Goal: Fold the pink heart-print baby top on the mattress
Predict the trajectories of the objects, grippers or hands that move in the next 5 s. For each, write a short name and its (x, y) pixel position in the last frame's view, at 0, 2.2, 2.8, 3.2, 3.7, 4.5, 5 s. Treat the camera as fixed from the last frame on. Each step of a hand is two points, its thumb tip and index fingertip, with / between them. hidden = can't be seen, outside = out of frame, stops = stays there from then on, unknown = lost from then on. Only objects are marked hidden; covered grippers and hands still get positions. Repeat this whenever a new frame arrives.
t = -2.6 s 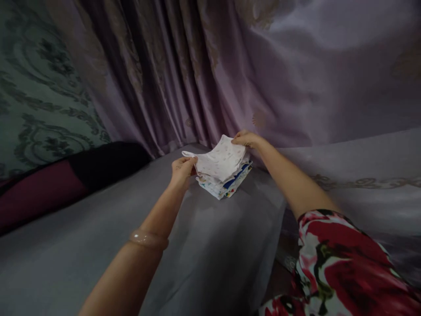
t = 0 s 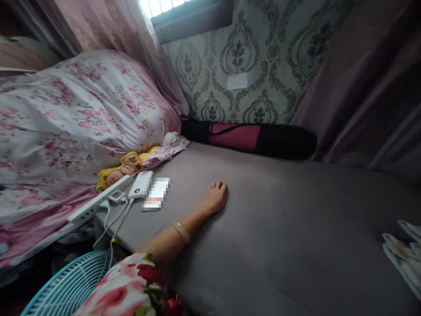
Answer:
pink heart-print baby top: (164, 154) hidden (180, 151) (213, 166) (229, 187) (252, 149) (251, 184)

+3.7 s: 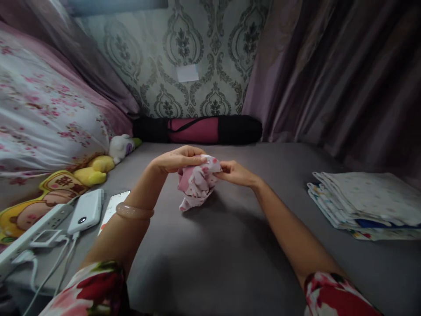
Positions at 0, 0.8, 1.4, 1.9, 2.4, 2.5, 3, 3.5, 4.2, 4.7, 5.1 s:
pink heart-print baby top: (198, 182) (213, 140) (219, 173) (220, 185) (219, 184) (218, 183) (219, 183) (220, 180) (218, 163) (218, 119) (215, 134)
left hand: (206, 164)/(207, 165) (174, 113)/(173, 106) (197, 165)/(196, 168) (215, 177)/(214, 181) unknown
right hand: (213, 172)/(212, 173) (248, 116)/(250, 118) (257, 157)/(261, 159) (241, 175)/(236, 170) (232, 173)/(232, 175) (232, 173)/(233, 175) (233, 171)/(237, 176) (244, 169)/(244, 171) (265, 118)/(268, 123) (264, 88)/(264, 96) (256, 96)/(259, 103)

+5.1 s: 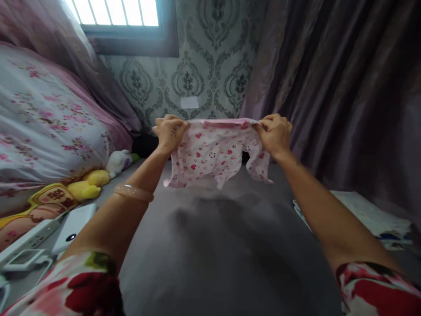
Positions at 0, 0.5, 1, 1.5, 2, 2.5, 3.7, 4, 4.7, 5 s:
pink heart-print baby top: (214, 153) (217, 158) (222, 154) (220, 156) (224, 165) (220, 186) (212, 224) (210, 216) (211, 212) (211, 212)
right hand: (247, 126)/(249, 131) (249, 127)/(249, 132) (254, 126)/(256, 130) (249, 130)/(254, 134) (261, 130)/(255, 131) (291, 139)/(282, 137) (233, 180)/(234, 181) (231, 176)/(233, 178) (221, 174)/(219, 173) (222, 173)/(220, 173)

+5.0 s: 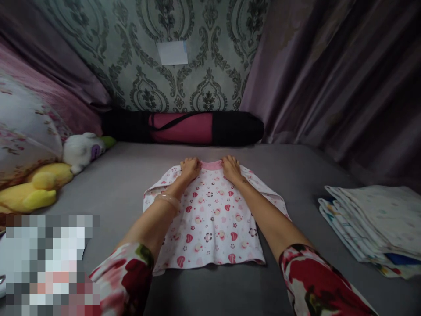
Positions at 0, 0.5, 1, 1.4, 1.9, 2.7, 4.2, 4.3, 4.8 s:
left hand: (201, 163)/(199, 165) (203, 164)/(200, 161) (241, 178)/(241, 172) (240, 183)/(240, 172) (240, 184)/(239, 171) (247, 181)/(243, 172) (251, 186)/(249, 176) (251, 186)/(248, 176) (252, 187)/(245, 174)
right hand: (224, 163)/(221, 161) (248, 166)/(246, 165) (272, 196)/(275, 193) (254, 206)/(244, 201) (267, 206)/(265, 201) (306, 182)/(310, 167) (245, 166)/(243, 167) (246, 165)/(243, 165) (251, 174)/(245, 169)

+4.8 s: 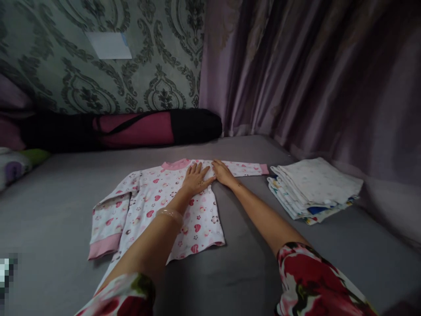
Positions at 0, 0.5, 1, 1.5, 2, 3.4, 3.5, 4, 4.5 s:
pink heart-print baby top: (172, 209) (172, 209) (172, 209) (172, 211) (173, 211) (165, 215) (169, 211) (170, 210) (174, 211)
left hand: (214, 178)/(209, 167) (215, 178)/(209, 167) (205, 180)/(205, 175) (226, 248)/(221, 246) (225, 239)/(225, 243) (132, 200)/(140, 200) (100, 206)/(105, 204) (103, 214)/(100, 224) (102, 220)/(102, 221)
right hand: (214, 167)/(209, 162) (236, 166)/(235, 161) (233, 166)/(233, 161) (216, 179)/(210, 180) (215, 178)/(210, 179) (176, 171)/(180, 162) (166, 171)/(168, 161) (140, 178)/(146, 170) (141, 179)/(146, 171)

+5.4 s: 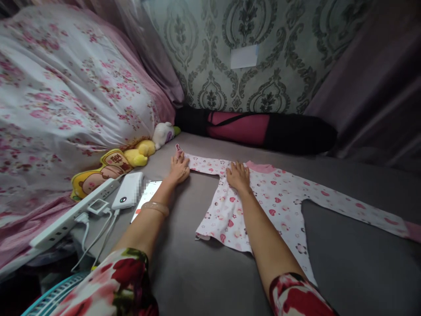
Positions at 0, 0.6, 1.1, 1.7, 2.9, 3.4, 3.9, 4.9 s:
left hand: (187, 169)/(190, 161) (179, 159)/(174, 160) unknown
right hand: (228, 169)/(232, 164) (231, 167)/(230, 163) (221, 170)/(225, 163) (221, 171)/(224, 163) (236, 162)/(229, 163) (234, 177)/(234, 182) (310, 262)/(301, 243) (306, 273)/(298, 251)

